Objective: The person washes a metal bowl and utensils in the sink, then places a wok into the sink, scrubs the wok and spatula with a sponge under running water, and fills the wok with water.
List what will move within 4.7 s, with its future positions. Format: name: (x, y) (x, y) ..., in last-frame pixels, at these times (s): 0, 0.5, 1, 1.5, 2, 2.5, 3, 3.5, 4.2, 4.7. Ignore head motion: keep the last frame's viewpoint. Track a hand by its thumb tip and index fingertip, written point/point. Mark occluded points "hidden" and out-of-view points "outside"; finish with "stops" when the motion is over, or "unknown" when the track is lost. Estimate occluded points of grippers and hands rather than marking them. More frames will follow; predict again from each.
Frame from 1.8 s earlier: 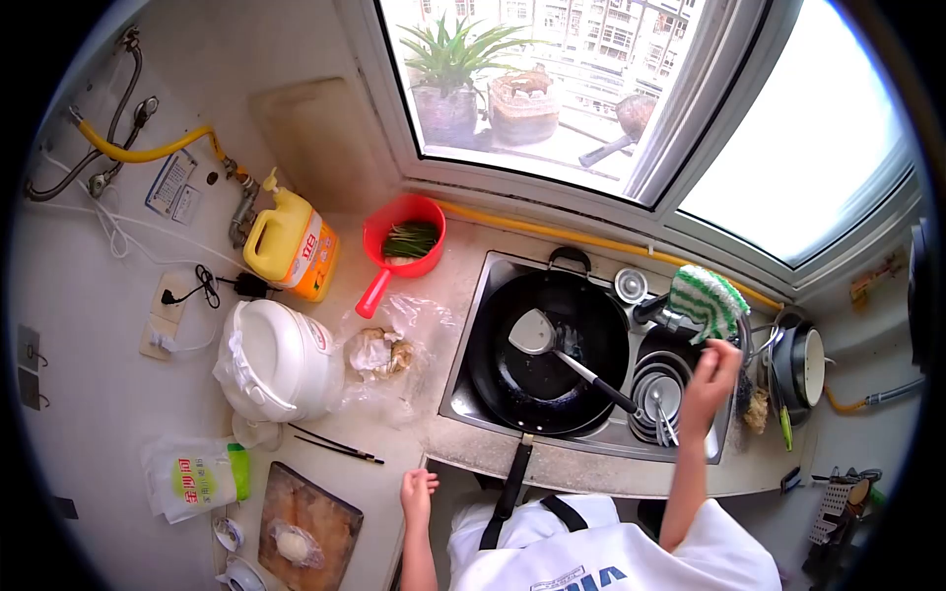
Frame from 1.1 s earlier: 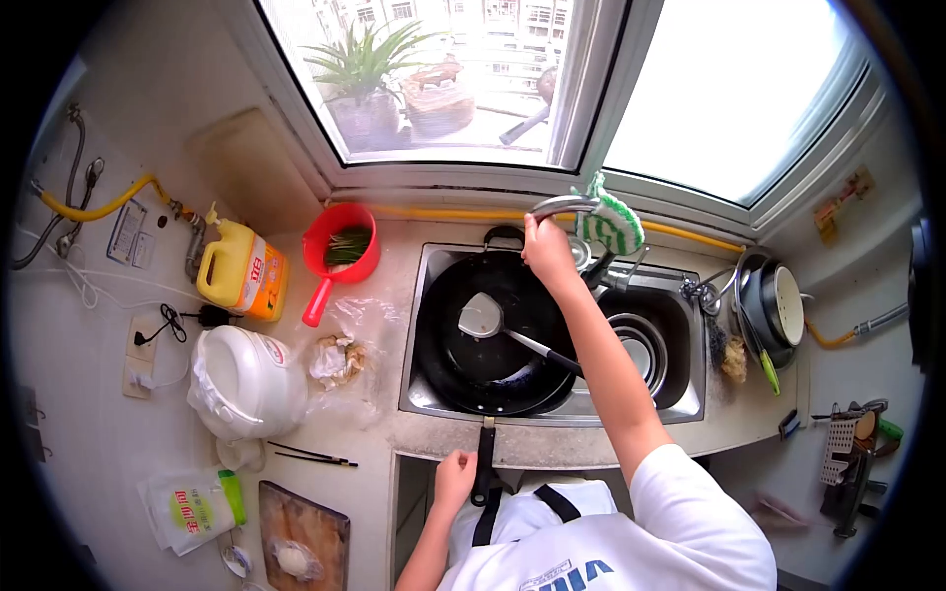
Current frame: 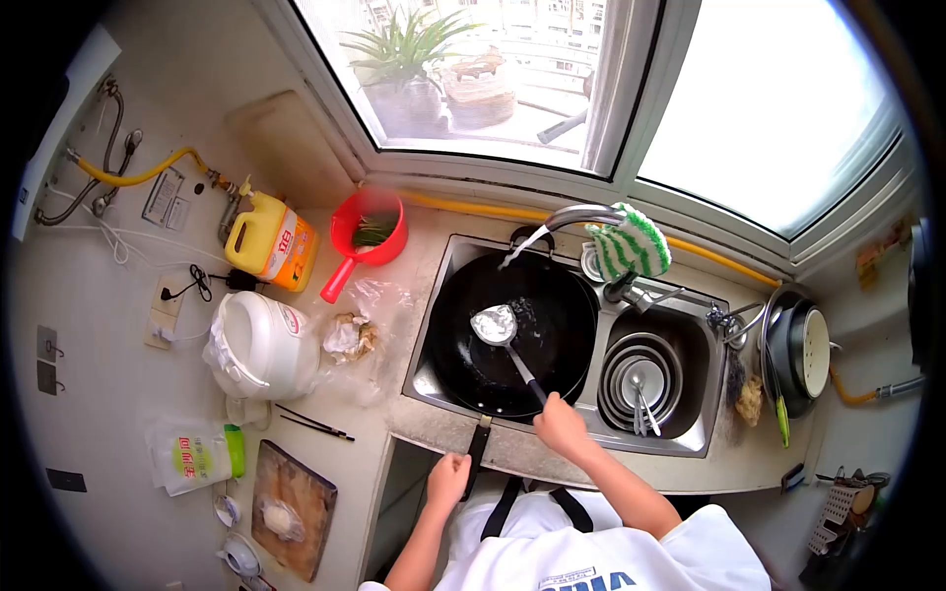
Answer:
black wok with long handle: (510, 334) (505, 335) (484, 307) (473, 311) (514, 334) stops
metal spatula with black handle: (517, 362) (534, 381) (572, 403) (571, 402) (501, 393) (493, 379) (476, 376) (454, 373) (444, 377) (454, 381)
tan loofah sponge: (749, 402) (749, 402) (749, 402) (749, 402) (749, 402) (758, 404) (676, 390) (500, 317) (494, 313) (506, 318)
left hand: (471, 458)/(466, 468) (468, 476)/(453, 485) (400, 449)/(396, 451) (403, 454)/(386, 458) (482, 458)/(481, 462) (487, 434)/(478, 447) (461, 425)/(449, 440) (436, 424)/(423, 437) (425, 429)/(413, 439) (412, 422)/(394, 427)
right hand: (541, 416)/(553, 410) (603, 435)/(597, 467) (627, 472)/(617, 498) (596, 474)/(595, 492) (488, 448)/(489, 463) (745, 405)/(758, 385) (676, 401)/(692, 384) (510, 319)/(505, 311) (489, 309)/(489, 308) (496, 300)/(514, 313)

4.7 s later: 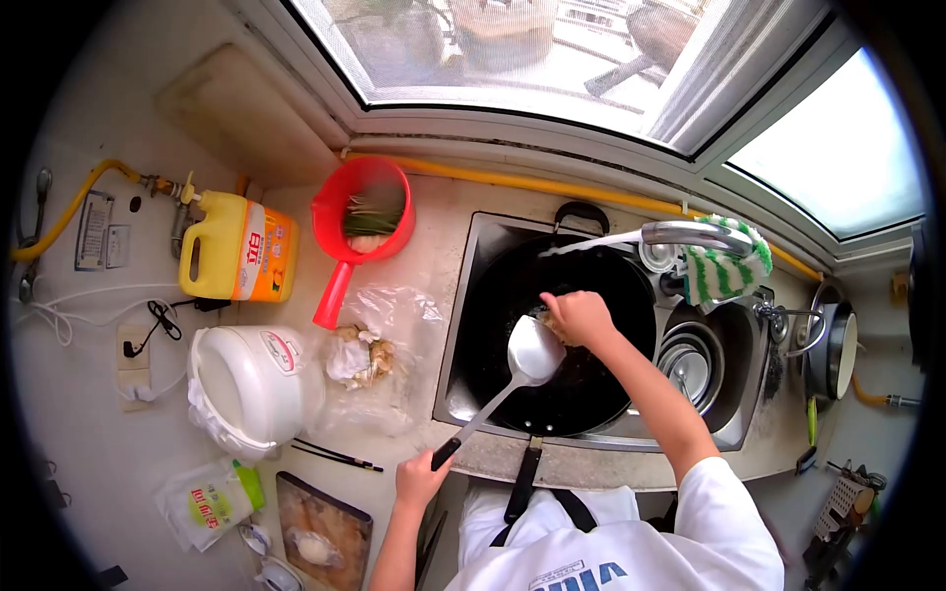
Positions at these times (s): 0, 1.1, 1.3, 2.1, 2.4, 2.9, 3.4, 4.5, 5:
metal spatula with black handle: (495, 400) (454, 418) (457, 411) (502, 405) (501, 405) (500, 423) (510, 422) (523, 418) (430, 453)
tan loofah sponge: (553, 321) (498, 305) (513, 389) (488, 346) (501, 326) (516, 320) (504, 347) (516, 361) (564, 277)
left hand: (453, 458)/(432, 465) (443, 484)/(430, 494) (443, 477)/(432, 491) (479, 450)/(482, 475) (480, 449)/(482, 475) (479, 466)/(482, 490) (487, 467)/(490, 492) (497, 462)/(501, 493) (439, 517)/(431, 528)
right hand: (545, 305)/(566, 318) (498, 313)/(505, 298) (519, 399)/(517, 389) (501, 358)/(499, 348) (512, 335)/(512, 329) (524, 327)/(521, 321) (515, 349)/(514, 344) (532, 373)/(529, 365) (567, 273)/(578, 263)

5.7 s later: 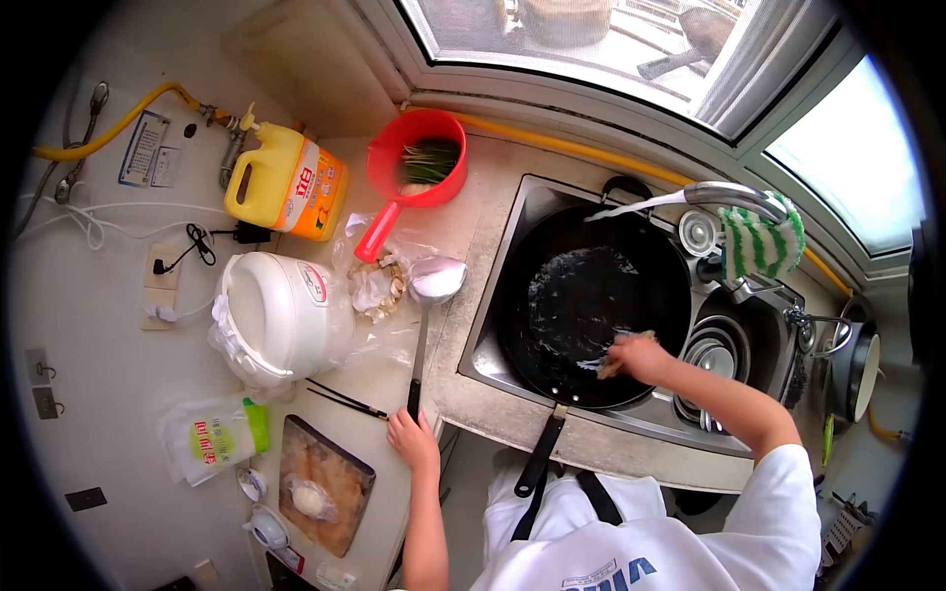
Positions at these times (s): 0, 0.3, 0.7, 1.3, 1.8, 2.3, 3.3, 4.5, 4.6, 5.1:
black wok with long handle: (591, 306) (591, 306) (593, 306) (572, 289) (548, 263) (593, 306) stops
tan loofah sponge: (621, 358) (601, 256) (530, 351) (576, 301) (694, 395) (646, 274) (583, 351) (530, 289) (546, 343) (538, 315)
left hand: (421, 415)/(406, 412) (481, 449)/(468, 441) (539, 462)/(533, 479) (505, 461)/(493, 468) (436, 428)/(423, 435) (530, 465)/(515, 478) (526, 464)/(514, 469) stops
right hand: (623, 365)/(615, 360) (611, 256)/(611, 243) (543, 358)/(536, 348) (584, 297)/(583, 283) (693, 395)/(701, 383) (647, 282)/(645, 269) (591, 360)/(595, 349) (544, 289)/(546, 279) (557, 343)/(557, 333) (549, 316)/(546, 304)

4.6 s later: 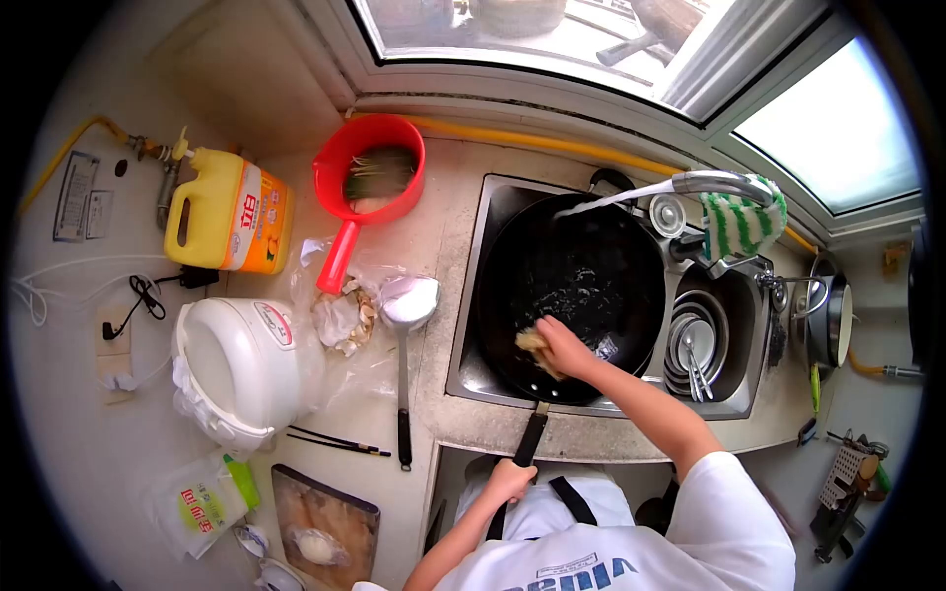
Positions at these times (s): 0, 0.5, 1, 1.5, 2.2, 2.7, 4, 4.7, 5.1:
black wok with long handle: (569, 298) (570, 299) (581, 300) (547, 254) (569, 304) stops
tan loofah sponge: (535, 349) (518, 321) (683, 337) (721, 364) (774, 420) (768, 429) stops
left hand: (534, 469)/(521, 483) (537, 472)/(525, 479) (536, 482)/(521, 490) (440, 454)/(421, 454) (516, 483)/(498, 490) (528, 467)/(513, 473) (201, 437)/(147, 450) (212, 395)/(180, 382) (208, 425)/(173, 413)
right hand: (543, 345)/(541, 335) (530, 320)/(527, 308) (707, 330)/(688, 312) (724, 377)/(726, 345) (765, 422)/(782, 417) (749, 369)/(751, 374) (666, 393)/(672, 390) (605, 435)/(607, 433) (717, 153)/(721, 171)

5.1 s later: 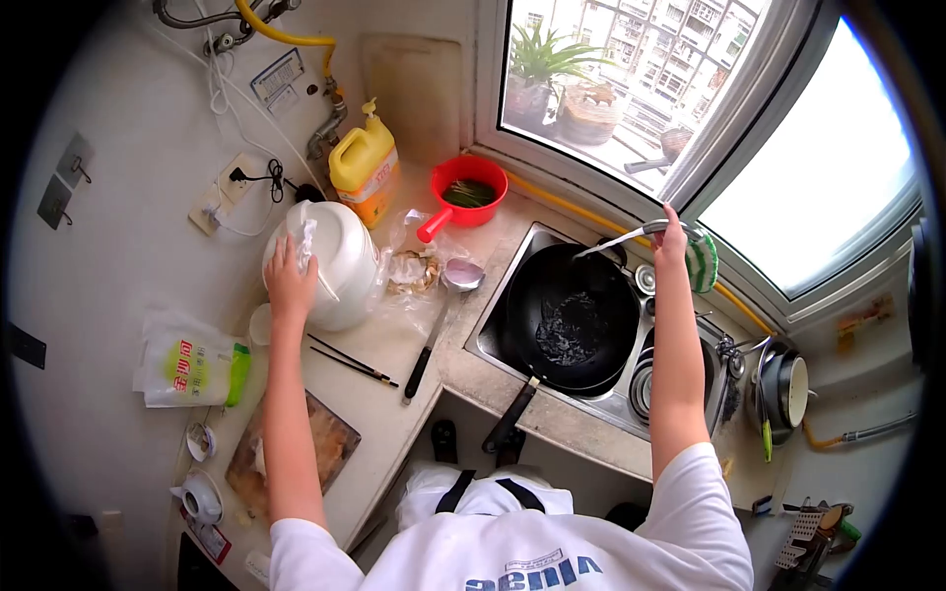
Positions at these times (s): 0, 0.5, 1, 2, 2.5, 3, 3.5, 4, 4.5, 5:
curved chrome faucet spout: (668, 228) (673, 267) (677, 280) (668, 254) (692, 296) (674, 262) (666, 258) stops
left hand: (308, 258)/(287, 235) (517, 439)/(496, 435) (535, 449)/(522, 449) (533, 449)/(517, 452) (499, 436)/(487, 436) (519, 447)/(506, 449) (534, 447)/(525, 451) (541, 444)/(534, 448) (547, 447)/(541, 452) (547, 447)/(540, 452)
right hand: (664, 206)/(667, 217) (664, 264)/(659, 266) (668, 284)/(664, 285) (658, 256)/(661, 258) (677, 313)/(678, 315) (652, 267)/(656, 277) (696, 309)/(704, 322) (664, 347)/(671, 346) (688, 320)/(693, 299) (688, 324)/(695, 313)

